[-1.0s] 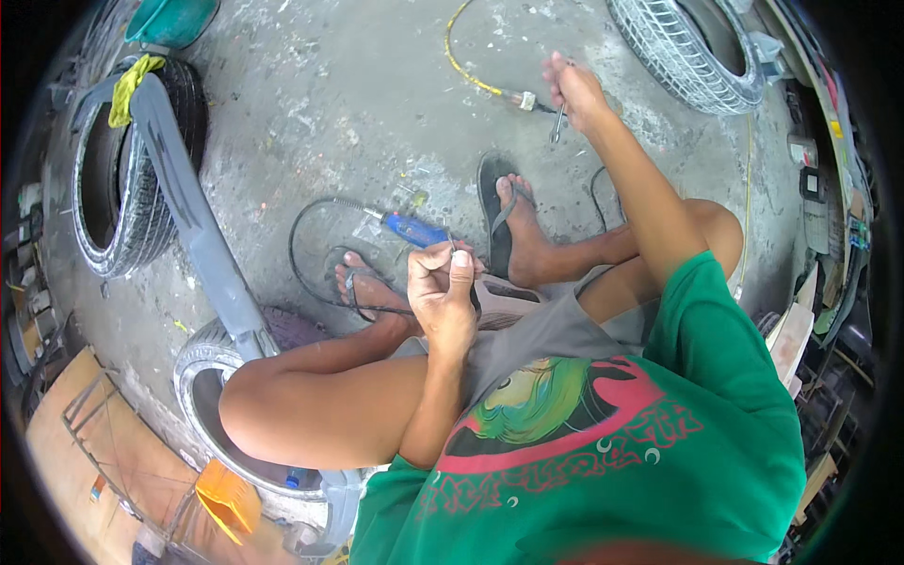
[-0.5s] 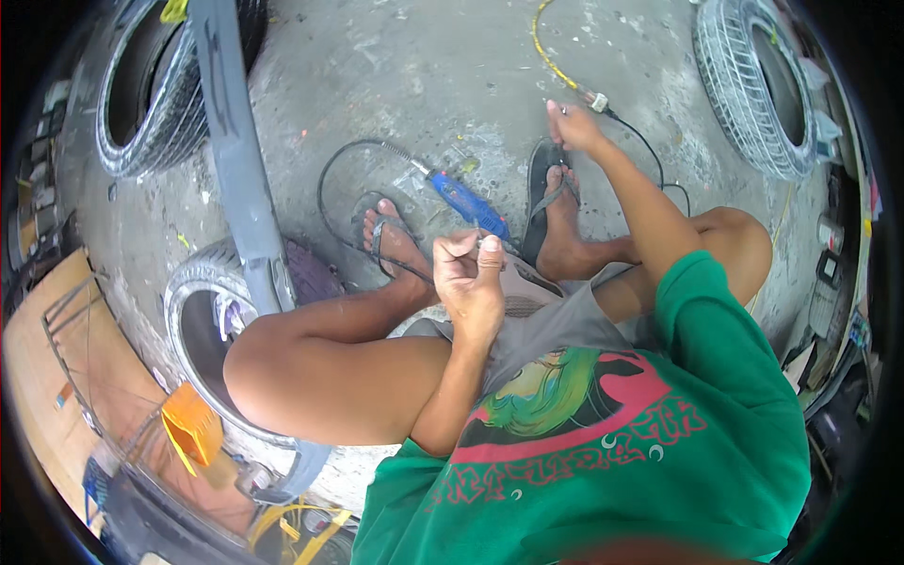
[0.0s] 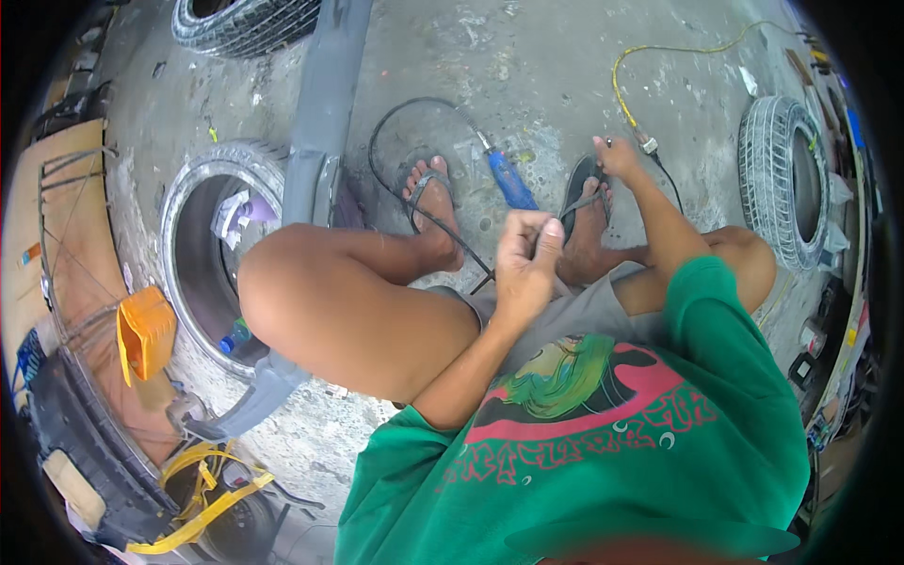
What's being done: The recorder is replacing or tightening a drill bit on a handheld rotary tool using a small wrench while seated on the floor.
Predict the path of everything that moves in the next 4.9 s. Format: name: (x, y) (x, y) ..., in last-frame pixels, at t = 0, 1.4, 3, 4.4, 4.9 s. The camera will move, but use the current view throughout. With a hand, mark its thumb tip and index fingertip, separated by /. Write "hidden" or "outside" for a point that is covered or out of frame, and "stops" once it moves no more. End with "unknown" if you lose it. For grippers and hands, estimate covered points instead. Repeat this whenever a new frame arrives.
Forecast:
blue rotary tool with black flexible shaft: (510, 181) (510, 181) (510, 181) (491, 233) (469, 217)
small metal wrench: (607, 145) (519, 138) (517, 184) hidden hidden
small clear plastic bag: hidden hidden (449, 99) (505, 206) (521, 239)
left hand: (556, 225)/(550, 225) (453, 170)/(443, 167) (444, 103)/(436, 104) (523, 169)/(504, 174) (527, 202)/(502, 208)
right hand: (592, 134)/(598, 148) (516, 144)/(516, 137) (526, 199)/(511, 186) unknown

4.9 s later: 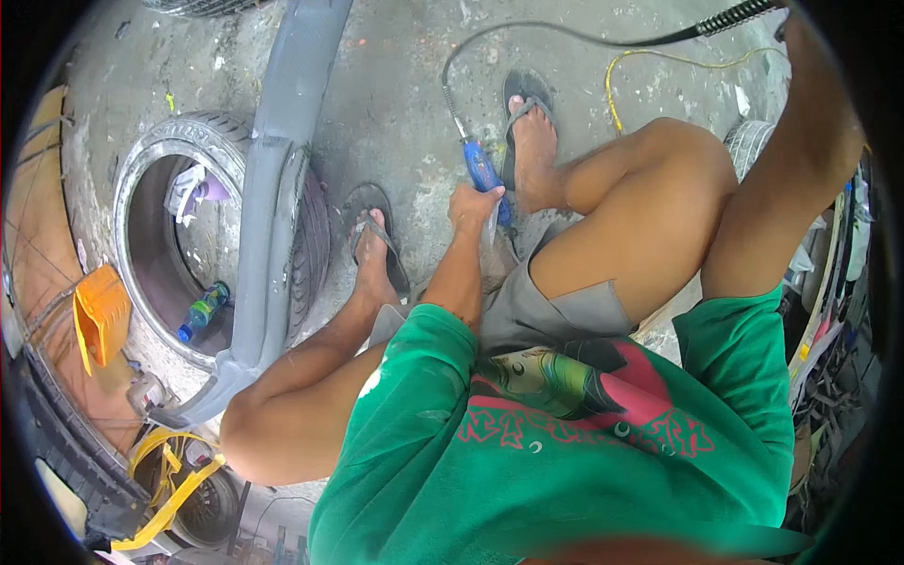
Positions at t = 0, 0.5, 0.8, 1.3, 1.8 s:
blue rotary tool with black flexible shaft: (456, 234) (434, 214) (453, 276) (435, 250) (414, 221)
small metal wrench: hidden hidden (465, 103) (440, 195) hidden
small clear plastic bag: (492, 229) (502, 219) (459, 247) (449, 304) (198, 506)
left hand: (503, 192)/(475, 194) (498, 187)/(479, 192) (463, 171)/(467, 164) (426, 226)/(450, 222) (160, 455)/(160, 430)

